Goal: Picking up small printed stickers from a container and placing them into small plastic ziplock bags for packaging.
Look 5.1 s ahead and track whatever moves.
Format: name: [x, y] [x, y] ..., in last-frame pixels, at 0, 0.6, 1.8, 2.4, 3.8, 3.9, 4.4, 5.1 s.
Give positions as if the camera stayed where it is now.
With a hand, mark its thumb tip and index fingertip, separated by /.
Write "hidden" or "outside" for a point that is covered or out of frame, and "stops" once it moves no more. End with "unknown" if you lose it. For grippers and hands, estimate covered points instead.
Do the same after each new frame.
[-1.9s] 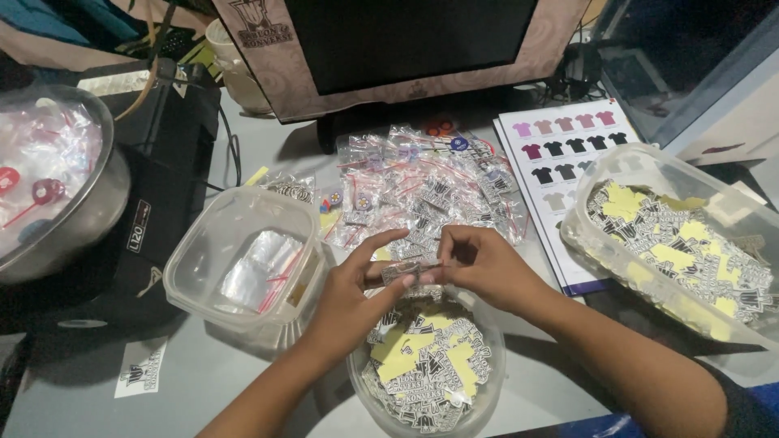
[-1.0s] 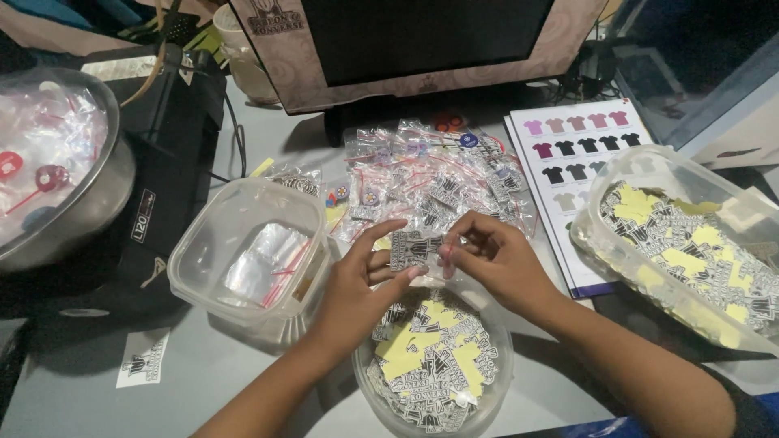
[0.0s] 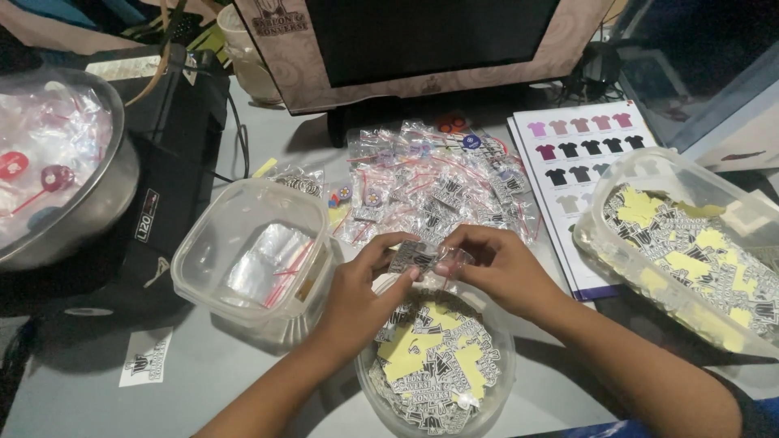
small clear ziplock bag with red seal: hidden hidden hidden hidden hidden hidden [429, 277] [423, 255]
left hand: [413, 277]/[413, 240] [415, 277]/[413, 242] [404, 264]/[405, 237] [285, 248]/[295, 234] [282, 206]/[297, 220] [380, 221]/[395, 186] [438, 266]/[421, 267] [402, 231]/[397, 238]
right hand: [441, 278]/[440, 262] [439, 270]/[442, 264] [500, 182]/[519, 142] [447, 237]/[448, 193] [472, 240]/[460, 209] [469, 246]/[459, 217] [440, 258]/[439, 261] [444, 250]/[445, 248]

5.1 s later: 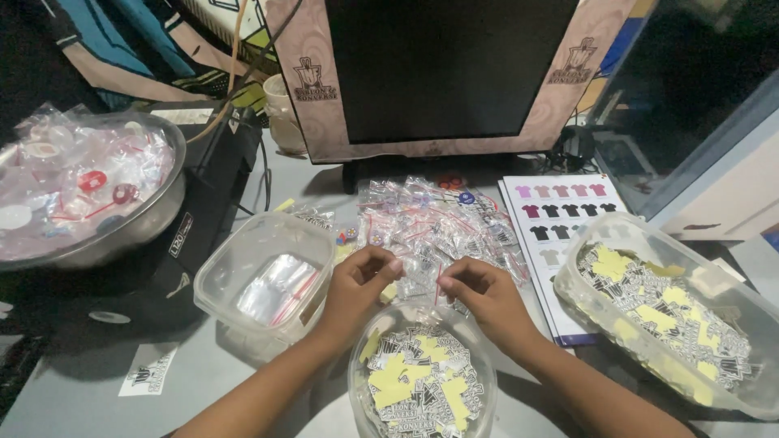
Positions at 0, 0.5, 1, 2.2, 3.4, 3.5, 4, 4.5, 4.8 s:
small clear ziplock bag with red seal: [419, 285] [414, 300] [422, 315] [436, 312] [428, 292] [422, 297] [414, 312] [409, 305] [408, 302]
left hand: [401, 261]/[397, 269] [439, 325]/[410, 312] [424, 309]/[417, 319] [412, 308]/[410, 338] [412, 282]/[404, 269] [405, 283]/[402, 277] [421, 320]/[407, 266] [409, 314]/[399, 273] [408, 308]/[397, 273]
right hand: [437, 282]/[438, 281] [429, 300]/[433, 303] [429, 303]/[436, 305] [437, 317]/[450, 321] [448, 289]/[444, 287] [442, 295]/[436, 283] [438, 311]/[429, 303] [438, 315]/[431, 301] [432, 321]/[435, 315]

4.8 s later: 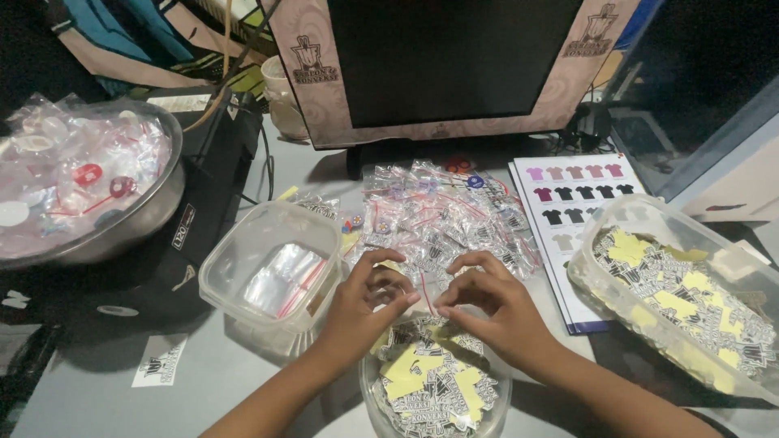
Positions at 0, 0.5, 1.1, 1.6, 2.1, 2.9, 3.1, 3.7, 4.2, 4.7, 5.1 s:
black-and-white logo sticker: hidden hidden hidden hidden hidden hidden hidden [444, 348] [436, 262] [436, 293] [440, 300]
left hand: [416, 299]/[404, 263] [418, 299]/[406, 281] [419, 312]/[412, 294] [439, 336]/[423, 276] [434, 323]/[424, 286] [423, 308]/[411, 271] [423, 310]/[414, 269] [416, 305]/[407, 265] [422, 312]/[413, 263] [424, 312]/[422, 276] [426, 314]/[427, 278]
right hand: [442, 312]/[445, 306] [445, 304]/[439, 305] [444, 309]/[433, 303] [445, 312]/[435, 304] [435, 324]/[430, 306] [457, 296]/[451, 291] [433, 350]/[440, 342] [448, 350]/[446, 351] [460, 275]/[444, 272] [444, 295]/[443, 291] [443, 298]/[447, 298]

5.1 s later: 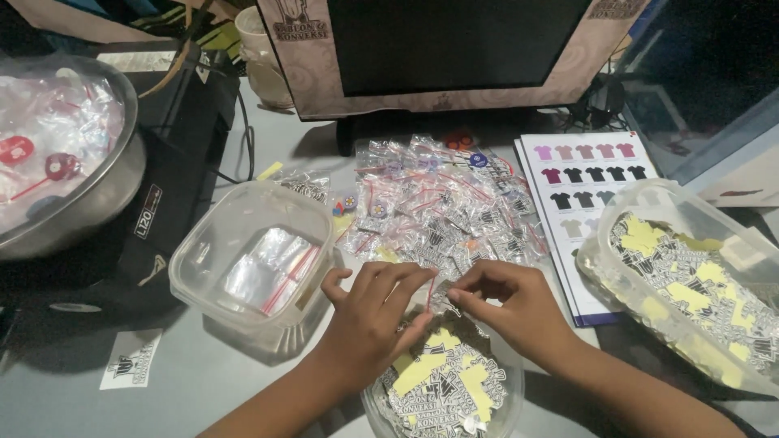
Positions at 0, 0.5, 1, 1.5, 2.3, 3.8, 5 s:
small clear ziplock bag with red seal: [422, 297] [424, 297] [433, 304] [429, 306] [424, 311] [417, 313] [403, 301]
black-and-white logo sticker: [444, 298] [444, 304] [443, 305] [444, 303] [429, 310] [412, 320] [395, 304]
left hand: [429, 314]/[432, 276] [430, 314]/[432, 278] [433, 302]/[436, 285] [439, 325]/[436, 283] [443, 328]/[439, 286] [444, 328]/[426, 285] [421, 313]/[416, 272]
right hand: [449, 297]/[452, 295] [453, 302]/[456, 302] [453, 304]/[458, 307] [449, 297]/[438, 276] [448, 308]/[432, 293] [447, 306]/[435, 295] [411, 390]/[420, 348]

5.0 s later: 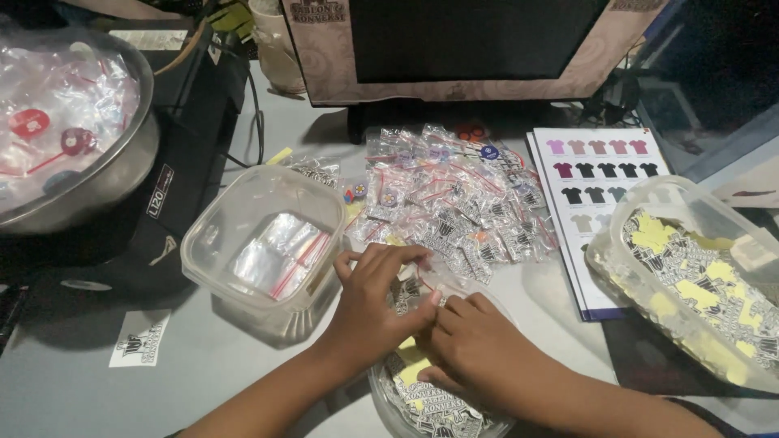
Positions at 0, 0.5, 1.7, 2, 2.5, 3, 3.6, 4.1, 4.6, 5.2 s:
small clear ziplock bag with red seal: [416, 288] [415, 285] [427, 282] [432, 288] [440, 297] [447, 296] [454, 305] [447, 295] [445, 303] [439, 293]
black-and-white logo sticker: hidden [445, 338] [461, 267] [454, 284] [453, 296] [456, 293] hidden hidden hidden hidden
left hand: [434, 301]/[429, 260] [435, 295]/[427, 256] [444, 297]/[434, 262] [447, 299]/[437, 262] [444, 298]/[446, 264] [445, 302]/[450, 274] [461, 315]/[466, 285] [438, 295]/[445, 282] [434, 293]/[432, 292] [433, 284]/[433, 275]
right hand: [419, 377]/[430, 336] [450, 328]/[449, 335] [477, 281]/[478, 242] [462, 287]/[466, 286] [459, 293]/[459, 290] [460, 289]/[457, 285] [457, 300]/[465, 297] [453, 299]/[479, 302] [458, 293]/[446, 297] [462, 284]/[461, 292]

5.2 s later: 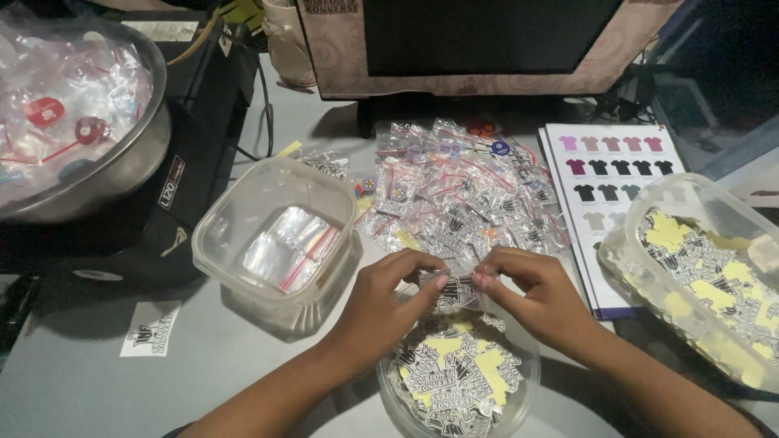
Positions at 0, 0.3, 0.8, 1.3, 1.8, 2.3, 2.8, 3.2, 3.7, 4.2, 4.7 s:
small clear ziplock bag with red seal: [450, 288] [451, 290] [454, 297] [455, 288] [452, 294] [434, 274] [427, 265] [438, 273] [447, 281] [450, 284] [461, 291]
black-and-white logo sticker: hidden hidden hidden hidden hidden hidden [471, 266] [469, 269] [462, 280] [460, 283] hidden
left hand: [445, 280]/[445, 271] [445, 282]/[445, 271] [450, 288]/[454, 281] [442, 279]/[445, 267] [469, 312]/[462, 268] [453, 296]/[441, 253] [448, 288]/[432, 238] [455, 291]/[444, 250] [452, 290]/[451, 254] [455, 291]/[453, 258] [455, 290]/[462, 270]
right hand: [474, 280]/[472, 288] [475, 281]/[471, 287] [462, 299]/[471, 302] [467, 290]/[466, 291] [470, 291]/[461, 287] [444, 336]/[454, 318] [483, 273]/[485, 264] [475, 282]/[480, 276] [472, 288]/[472, 285] [472, 285]/[466, 276] [471, 300]/[467, 288]

